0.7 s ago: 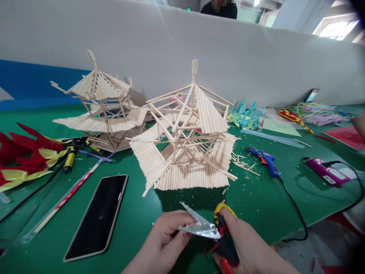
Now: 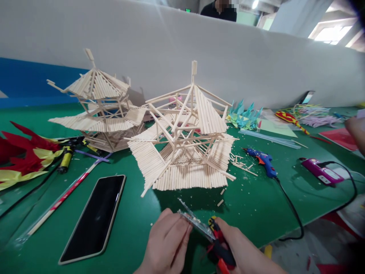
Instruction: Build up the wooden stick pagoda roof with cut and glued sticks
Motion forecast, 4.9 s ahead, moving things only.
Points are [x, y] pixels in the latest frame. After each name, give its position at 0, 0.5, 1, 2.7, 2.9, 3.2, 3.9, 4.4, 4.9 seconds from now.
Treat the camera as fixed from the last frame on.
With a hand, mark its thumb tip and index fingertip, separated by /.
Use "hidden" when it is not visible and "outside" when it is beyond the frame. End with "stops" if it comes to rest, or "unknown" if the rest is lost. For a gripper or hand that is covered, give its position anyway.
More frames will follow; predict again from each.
red and yellow scissors: [211, 234] [217, 223] [215, 228] [244, 189] [255, 172] stops
short wooden stick: hidden [186, 212] hidden hidden [220, 198] [228, 164] [223, 114] [205, 109] [188, 105]
left hand: [186, 230]/[195, 231] [185, 218]/[191, 219] [185, 225]/[194, 222] unknown
right hand: [219, 269]/[205, 237] [219, 246]/[218, 226] [219, 255]/[219, 229] [249, 200]/[241, 199] [230, 206]/[225, 211] [225, 158]/[223, 164] [220, 100]/[217, 92] [193, 106]/[188, 108] [198, 98]/[191, 88]

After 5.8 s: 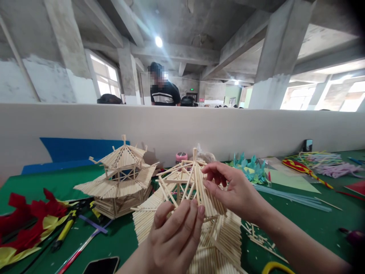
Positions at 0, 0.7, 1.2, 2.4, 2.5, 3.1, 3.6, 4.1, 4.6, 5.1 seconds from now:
left hand: [186, 231]/[205, 213] [192, 221]/[203, 211] [199, 217]/[206, 211] stops
right hand: [209, 183]/[203, 175] [208, 183]/[192, 182] [208, 183]/[192, 180] [208, 184]/[191, 181] [207, 184]/[191, 181] [208, 183]/[193, 180] [207, 183]/[192, 181] [209, 181]/[194, 167] stops

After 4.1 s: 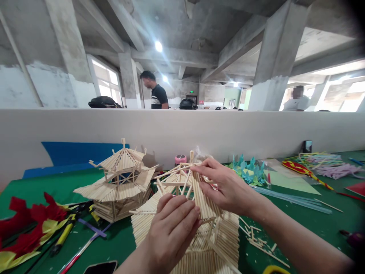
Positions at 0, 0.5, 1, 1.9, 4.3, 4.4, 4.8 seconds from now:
blue hot glue gun: hidden hidden hidden hidden [300, 224] [311, 212] [289, 199]
right hand: [205, 184]/[190, 170] [205, 183]/[190, 172] [204, 183]/[190, 172] [206, 185]/[195, 164] [299, 229]/[297, 227] [310, 221]/[310, 218] unknown

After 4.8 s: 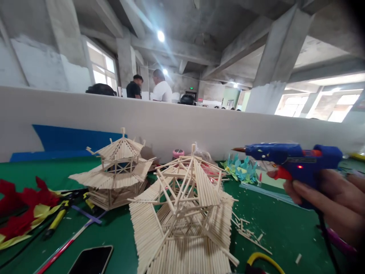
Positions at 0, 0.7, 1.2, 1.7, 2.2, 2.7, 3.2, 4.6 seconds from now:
blue hot glue gun: [278, 193] [234, 159] [230, 157] [231, 155] [233, 160] [229, 155] [235, 164] [235, 164]
short wooden stick: hidden [189, 223] [193, 230] stops

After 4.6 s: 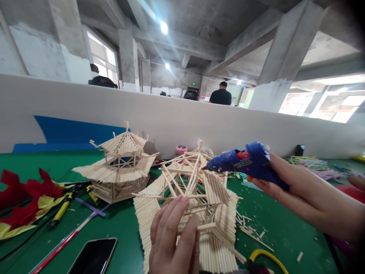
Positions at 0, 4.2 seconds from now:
blue hot glue gun: [246, 161] [281, 221]
short wooden stick: [202, 227] [200, 251]
left hand: [188, 230]/[197, 221] [200, 235]/[204, 239]
right hand: [259, 184]/[250, 168] [286, 222]/[290, 225]

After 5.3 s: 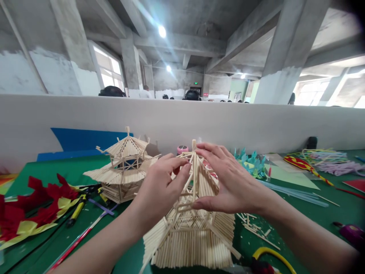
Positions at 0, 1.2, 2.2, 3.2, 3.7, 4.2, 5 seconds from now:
short wooden stick: [190, 171] [192, 174] [195, 176] stops
left hand: [190, 166]/[192, 174] [185, 187]/[196, 181] [192, 184]/[195, 183] [193, 183]/[199, 181] [197, 180]/[199, 184] [199, 182]/[199, 185] [195, 205]/[198, 196]
right hand: [195, 210]/[194, 152] [209, 181]/[203, 146] [206, 170]/[198, 153] [206, 170]/[197, 155] [206, 171]/[197, 156] [206, 171]/[197, 155] [205, 162]/[198, 151]

